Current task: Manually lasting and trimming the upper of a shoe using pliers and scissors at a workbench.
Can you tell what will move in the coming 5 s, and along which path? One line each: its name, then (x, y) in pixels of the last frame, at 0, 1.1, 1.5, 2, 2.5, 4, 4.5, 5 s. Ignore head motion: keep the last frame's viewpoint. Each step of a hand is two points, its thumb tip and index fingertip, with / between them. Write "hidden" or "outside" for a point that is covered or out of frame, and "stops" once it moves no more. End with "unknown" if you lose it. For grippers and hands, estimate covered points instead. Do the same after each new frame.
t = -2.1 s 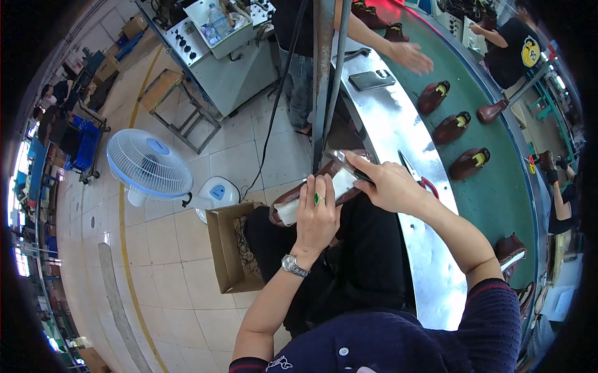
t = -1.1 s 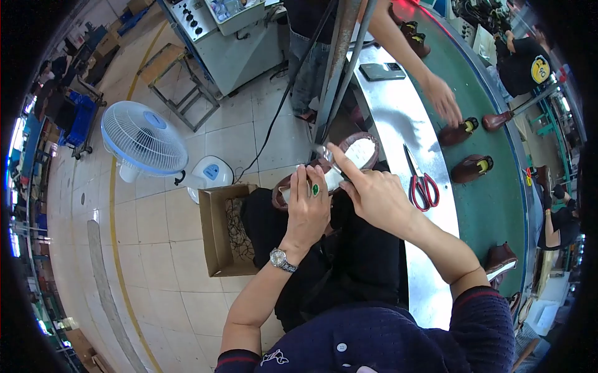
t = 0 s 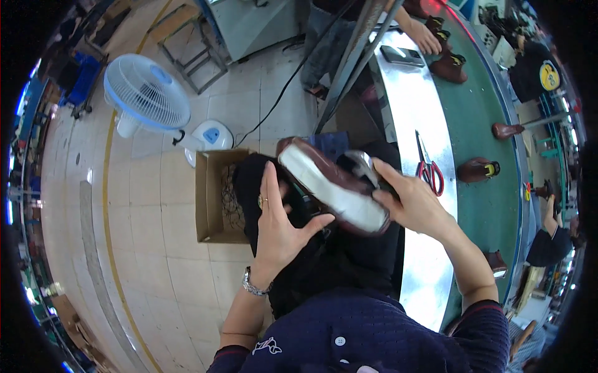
green-handled lasting pliers: (366, 170) (306, 222) (300, 211) (284, 162) (273, 187) (290, 237) (292, 233) (399, 231)
brown leather ankle boot: (334, 186) (304, 203) (306, 202) (304, 204) (304, 205) (307, 209) (305, 206) (323, 208)
left hand: (333, 218)/(274, 167) (272, 210)/(291, 196) (291, 194)/(294, 180) (295, 193)/(294, 172) (300, 203)/(296, 179) (299, 233)/(301, 215) (308, 249)/(293, 207) (332, 255)/(306, 190)
right hand: (381, 191)/(373, 156) (339, 236)/(304, 209) (347, 210)/(306, 195) (317, 174)/(281, 148) (307, 198)/(270, 169) (337, 232)/(291, 221) (334, 230)/(285, 219) (398, 236)/(390, 228)

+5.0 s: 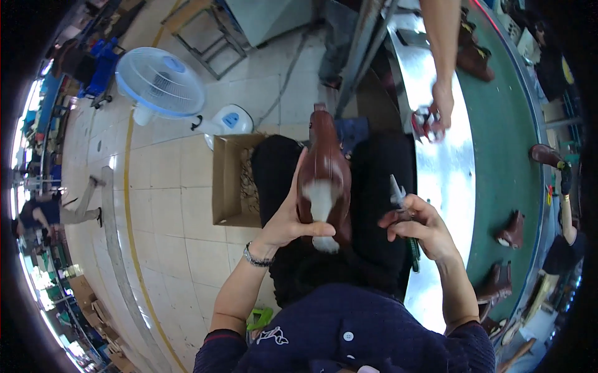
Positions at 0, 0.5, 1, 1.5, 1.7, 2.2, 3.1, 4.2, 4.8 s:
green-handled lasting pliers: (404, 210) (371, 256) (372, 257) (370, 253) (372, 257) (402, 241) hidden (466, 209) hidden
brown leather ankle boot: (324, 182) (340, 230) (343, 231) (340, 226) (341, 228) (340, 242) (440, 170) (503, 172) (503, 172)
brown leather ankle boot: (474, 63) (474, 63) (474, 63) (474, 63) (474, 63) (474, 63) (474, 63) (506, 115) (355, 188)
left hand: (330, 231)/(309, 164) (347, 236)/(337, 185) (359, 221)/(337, 200) (330, 200)/(331, 182) (326, 184)/(343, 181) (322, 181)/(353, 214) (382, 133)/(402, 148) (403, 176)/(401, 147) (350, 244)/(337, 164)
right hand: (401, 215)/(394, 206) (367, 260)/(368, 278) (362, 266)/(391, 283) (357, 262)/(377, 283) (360, 260)/(379, 284) (390, 252)/(399, 258) (443, 229)/(449, 201) (533, 103)/(529, 116) (427, 155)/(427, 137)

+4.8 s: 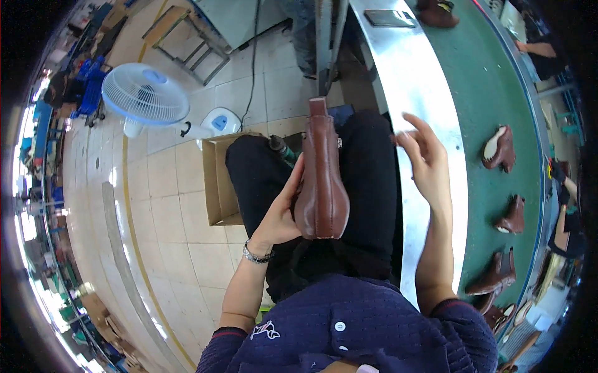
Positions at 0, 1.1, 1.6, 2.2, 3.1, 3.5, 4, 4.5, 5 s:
green-handled lasting pliers: hidden (262, 128) (268, 128) (231, 86) (403, 111) (360, 94) (356, 100) (350, 84) (364, 58)
brown leather ankle boot: (321, 177) (281, 177) (279, 172) (279, 171) (327, 122) (325, 114) (326, 121) (325, 125) (320, 118)
left hand: (325, 236)/(304, 155) (278, 152)/(276, 141) (259, 119)/(273, 115) (267, 131)/(269, 117) (340, 114)/(343, 97) (324, 79)/(310, 89) (333, 149)/(328, 99) (334, 152)/(333, 112) (336, 144)/(329, 107)
right hand: (402, 136)/(403, 117) (306, 166)/(302, 135) (303, 164)/(301, 131) (293, 135)/(269, 91) (404, 144)/(411, 112) (366, 133)/(362, 97) (363, 151)/(366, 109) (367, 124)/(362, 90) (376, 105)/(380, 72)

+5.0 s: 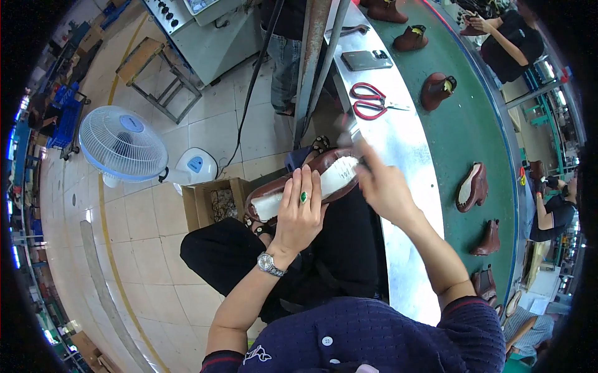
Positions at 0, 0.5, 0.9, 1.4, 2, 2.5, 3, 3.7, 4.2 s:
green-handled lasting pliers: (353, 138) (345, 153) (320, 174) (321, 172) (302, 182) (290, 171) (274, 183) (288, 266) (257, 276)
brown leather ankle boot: (306, 185) (300, 189) (304, 187) (306, 185) (307, 186) (304, 184) (304, 186) (260, 247) (276, 245)
left hand: (321, 204)/(314, 173) (322, 201)/(314, 176) (320, 201)/(318, 186) (303, 209)/(291, 171) (305, 206)/(297, 179) (306, 206)/(293, 185) (285, 220)/(255, 175) (247, 256)/(242, 245) (269, 266)/(255, 250)
right hand: (358, 169)/(361, 136) (347, 185)/(342, 145) (345, 192)/(332, 154) (343, 194)/(331, 155) (332, 200)/(321, 158) (321, 200)/(313, 155) (306, 208)/(289, 163) (319, 274)/(303, 241) (310, 277)/(275, 254)

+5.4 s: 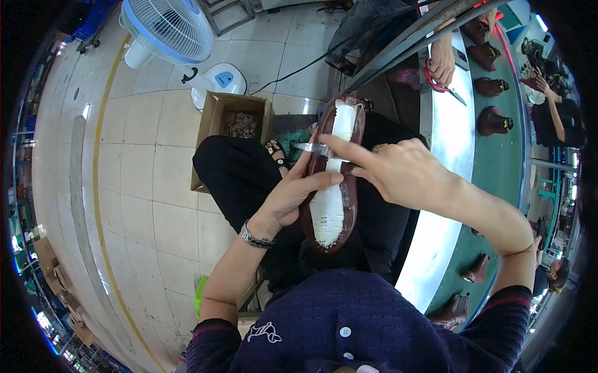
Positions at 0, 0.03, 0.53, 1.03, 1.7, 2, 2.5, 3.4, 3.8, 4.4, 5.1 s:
green-handled lasting pliers: (322, 150) (325, 148) (306, 193) (298, 225) (423, 149) (445, 189) (440, 203) stops
brown leather ankle boot: (334, 173) (334, 172) (336, 170) (331, 171) (333, 176) (356, 177) (363, 217) (350, 239) (373, 199) (499, 193) (492, 193)
brown leather ankle boot: (493, 121) (493, 121) (493, 121) (493, 121) (493, 121) (493, 121) (493, 121) (493, 121) (493, 121) (493, 121) (511, 177)
left hand: (337, 173)/(329, 145) (333, 173)/(326, 145) (328, 199)/(318, 170) (315, 215)/(304, 186) (352, 176)/(334, 148) (362, 232)/(342, 136) (357, 262)/(352, 178) (346, 180)/(365, 200) (422, 122)/(452, 175) (408, 143)/(409, 151) (436, 189)/(427, 151)
right hand: (355, 173)/(323, 126) (362, 173)/(326, 130) (361, 200)/(318, 163) (356, 222)/(314, 191) (409, 182)/(428, 145) (437, 203)/(450, 186) (390, 245)/(397, 188) (394, 240)/(400, 204) (389, 220)/(403, 186) (496, 199)/(507, 205) (543, 166)/(535, 173)

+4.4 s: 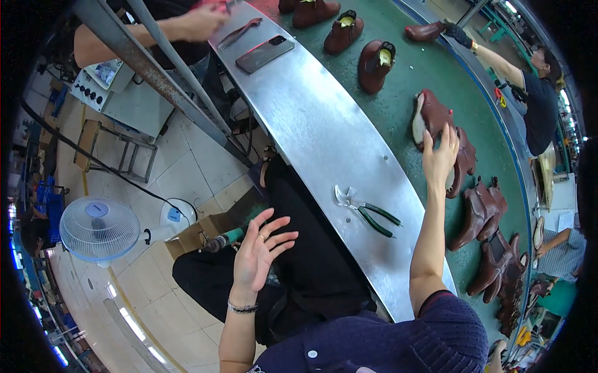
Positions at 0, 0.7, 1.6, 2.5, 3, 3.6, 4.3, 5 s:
green-handled lasting pliers: (364, 209) (364, 209) (366, 196) (195, 261) (209, 262) (151, 251) (169, 263) (279, 196)
brown leather ankle boot: (376, 65) (379, 136) (210, 292) (224, 283) (224, 286) (226, 277) (227, 282) (231, 205)
left hand: (249, 222)/(272, 210) (275, 260)/(263, 216) (209, 311)/(205, 288) (193, 252)/(191, 233) (193, 255)/(190, 234) (194, 249)/(189, 232) (200, 263)/(172, 247) (221, 184)/(216, 184)
right hand: (431, 131)/(450, 123) (411, 63)/(412, 84) (374, 212)/(376, 190) (213, 270)/(214, 240) (238, 273)/(217, 240) (199, 260)/(157, 235) (211, 254)/(169, 240) (286, 213)/(286, 176)

